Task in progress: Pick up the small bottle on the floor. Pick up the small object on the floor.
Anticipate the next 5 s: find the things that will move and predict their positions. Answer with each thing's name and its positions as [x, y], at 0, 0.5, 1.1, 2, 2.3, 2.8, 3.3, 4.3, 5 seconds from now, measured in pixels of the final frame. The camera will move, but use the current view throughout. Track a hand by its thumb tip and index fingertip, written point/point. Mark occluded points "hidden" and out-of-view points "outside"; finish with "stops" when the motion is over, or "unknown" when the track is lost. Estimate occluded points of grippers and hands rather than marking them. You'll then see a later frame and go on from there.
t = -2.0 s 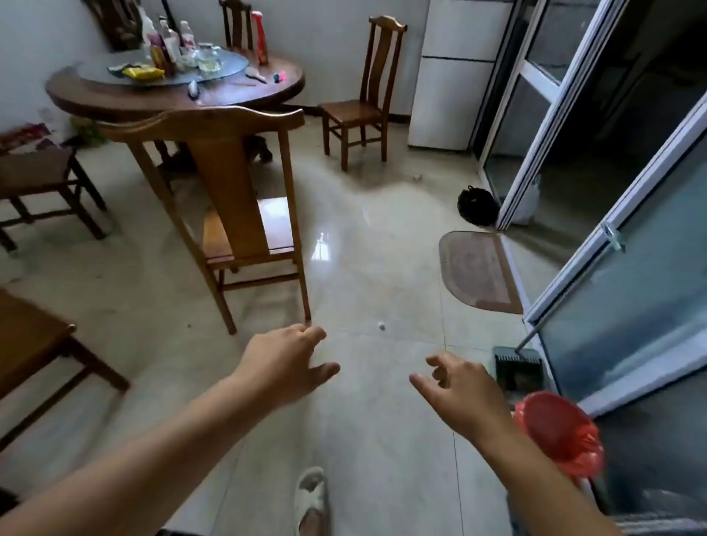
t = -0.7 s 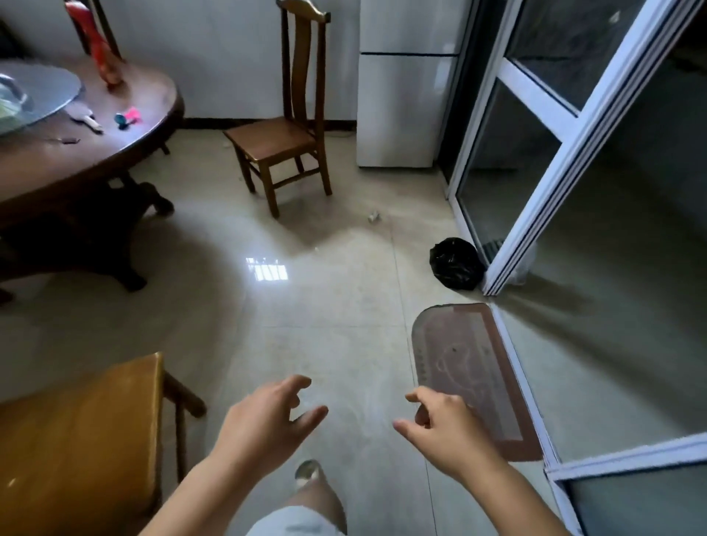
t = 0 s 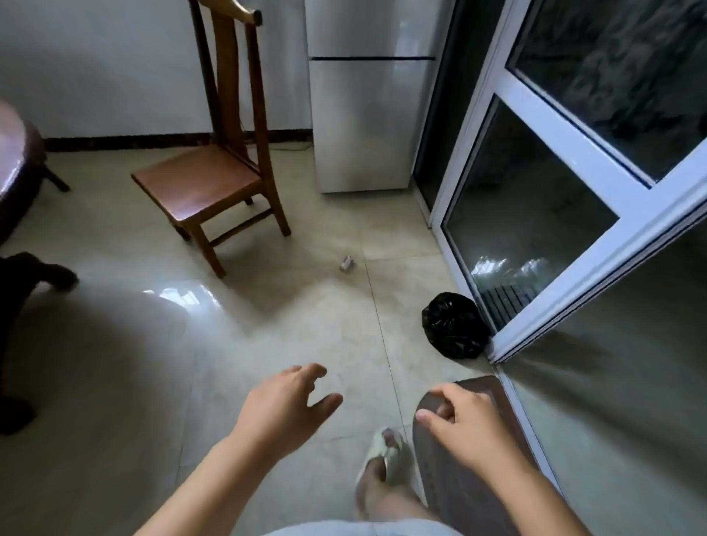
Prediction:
small white bottle with gold cap: [347, 263] [347, 263] [347, 263] [347, 263] [343, 258] [333, 191] [296, 130] [113, 72] [41, 78]
left hand: [344, 388]/[332, 362] [336, 204]/[326, 201] [320, 170]/[314, 173] [329, 266]/[325, 267] [326, 257]/[321, 257] [319, 196]/[314, 197] [284, 134]/[274, 136] [95, 90]/[83, 96] [4, 90]/outside
right hand: [414, 410]/[423, 389] [372, 213]/[377, 212] [347, 183]/[351, 185] [347, 266]/[338, 260] [344, 258]/[341, 253] [327, 193]/[332, 189] [290, 134]/[292, 128] [108, 80]/[110, 72] [35, 84]/[40, 80]

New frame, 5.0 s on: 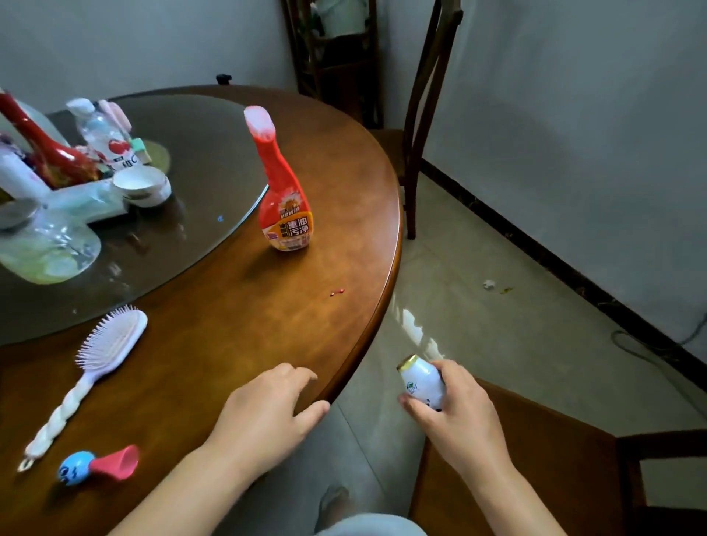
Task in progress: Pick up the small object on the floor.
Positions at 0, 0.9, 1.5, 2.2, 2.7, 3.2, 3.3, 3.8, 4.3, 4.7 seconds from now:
small white bottle with gold cap: [423, 381] [419, 196] [531, 191] [598, 199] [588, 230] [561, 275] [557, 283] [527, 304] [523, 307] [490, 330]
yellow wrapper with crumpled white paper: [498, 287] [498, 287] [498, 287] [498, 287] [498, 287] [498, 287] [498, 287] [498, 287] [509, 294] [486, 308]
left hand: [338, 396]/[327, 358] [377, 208]/[365, 202] [487, 187]/[478, 184] [557, 195]/[550, 194] [538, 229]/[534, 227] [526, 273]/[521, 270] [521, 280]/[515, 276] [507, 295]/[498, 283] [506, 293]/[502, 293] [485, 312]/[488, 305]
right hand: [400, 391]/[421, 371] [408, 206]/[419, 198] [514, 199]/[530, 193] [583, 203]/[598, 200] [575, 232]/[592, 230] [550, 276]/[562, 274] [545, 282]/[558, 282] [518, 304]/[528, 302] [515, 308]/[525, 306] [486, 336]/[492, 327]

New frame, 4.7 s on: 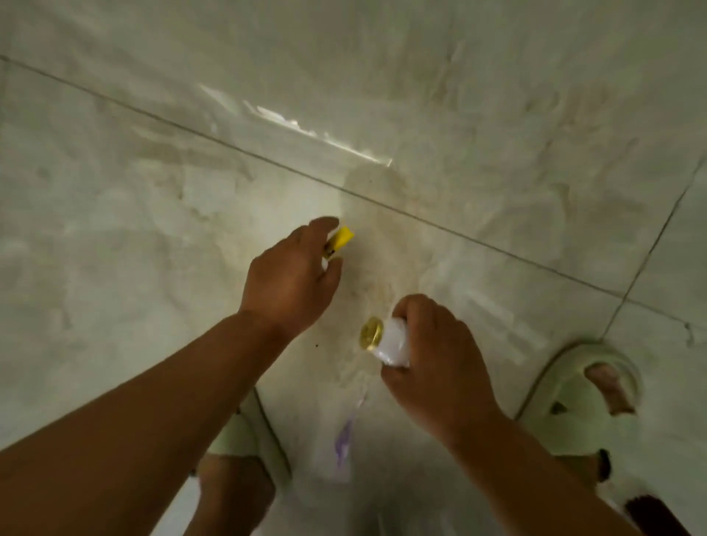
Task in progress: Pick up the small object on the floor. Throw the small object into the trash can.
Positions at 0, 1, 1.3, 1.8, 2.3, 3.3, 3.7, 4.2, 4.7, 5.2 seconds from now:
small white bottle with gold cap: [388, 340] [350, 447] [348, 444] [344, 430] [358, 395] hidden hidden hidden hidden hidden
yellow wrapper with crumpled white paper: [336, 242] [299, 396] [302, 415] [285, 419] [282, 421] hidden hidden hidden hidden hidden
small purple wrapper: [344, 442] [344, 442] [330, 447] [324, 429] [332, 384] hidden hidden hidden hidden hidden
left hand: [340, 256]/[336, 214] [296, 412]/[297, 393] [299, 433]/[299, 412] [281, 437]/[279, 416] [279, 439]/[280, 414] unknown
right hand: [384, 371]/[391, 324] [362, 439]/[356, 417] [364, 436]/[361, 425] [362, 435]/[356, 423] [365, 413]/[369, 400] unknown

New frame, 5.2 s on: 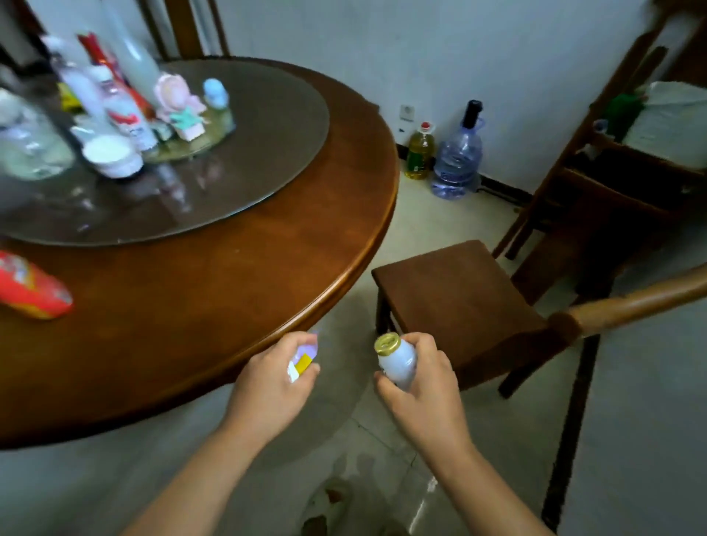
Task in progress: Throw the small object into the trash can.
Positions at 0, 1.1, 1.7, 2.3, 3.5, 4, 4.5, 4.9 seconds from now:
small white bottle with gold cap: [397, 359] outside outside outside outside outside outside outside
yellow wrapper with crumpled white paper: [299, 366] outside outside outside outside outside outside outside
small purple wrapper: [309, 348] outside outside outside outside outside outside outside
left hand: [317, 366]/[319, 342] outside outside outside outside outside outside outside
right hand: [374, 374]/[391, 345] outside outside outside outside outside outside outside

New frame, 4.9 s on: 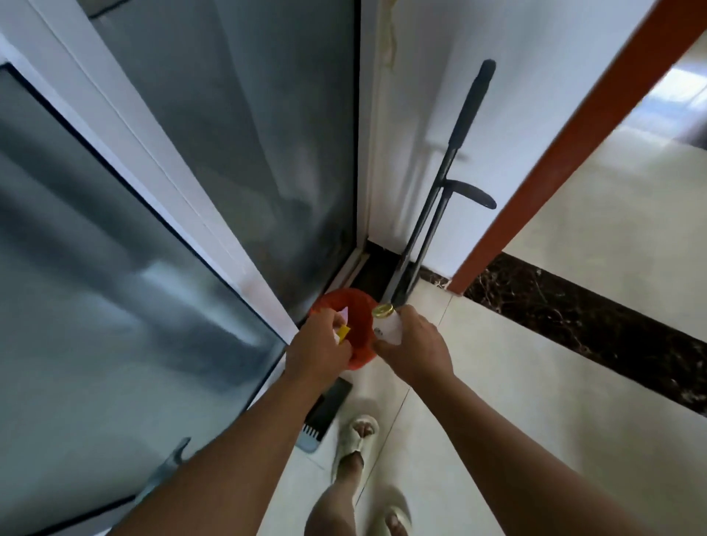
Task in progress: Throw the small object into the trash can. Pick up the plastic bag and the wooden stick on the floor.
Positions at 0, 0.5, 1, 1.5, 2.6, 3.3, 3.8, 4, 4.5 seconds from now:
small white bottle with gold cap: [387, 324] [354, 299] hidden hidden hidden hidden hidden hidden hidden
yellow wrapper with crumpled white paper: [341, 333] [345, 305] hidden hidden hidden hidden hidden hidden hidden
left hand: [354, 331]/[345, 319] [339, 287]/[332, 262] [401, 279]/[405, 267] outside outside unknown
right hand: [367, 339]/[391, 313] [365, 290]/[379, 268] [441, 282]/[454, 263] outside outside unknown

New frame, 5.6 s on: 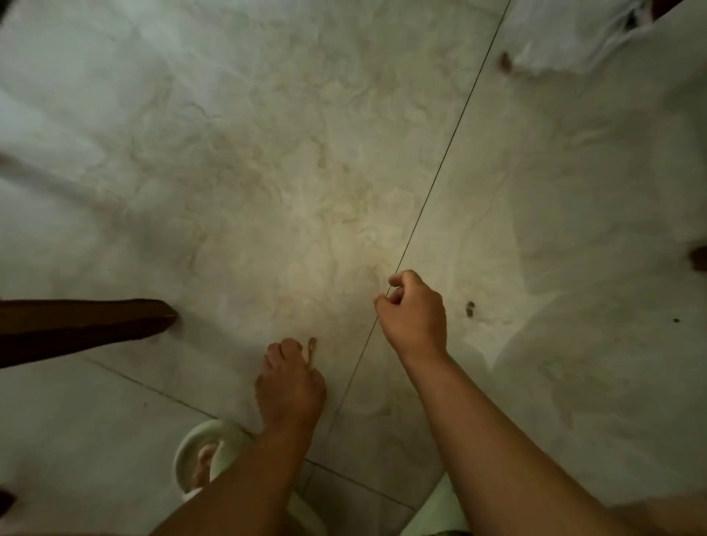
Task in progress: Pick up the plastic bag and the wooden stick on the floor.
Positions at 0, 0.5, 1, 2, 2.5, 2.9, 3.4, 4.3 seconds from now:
thin wooden stick: [310, 354] [341, 332] [388, 292] outside [541, 38] [517, 81] outside hidden
clear plastic bag: [574, 33] [574, 33] [574, 33] [574, 33] [574, 33] [542, 71] outside hidden
left hand: [313, 367]/[297, 348] [336, 345]/[326, 329] [377, 305]/[372, 287] outside [546, 81]/outside [519, 70]/[513, 66] outside unknown
right hand: [378, 292]/[388, 279] [453, 311]/[474, 294] [466, 308]/[464, 294] [675, 55]/outside [595, 74]/[640, 60] [601, 106]/[645, 91] outside unknown

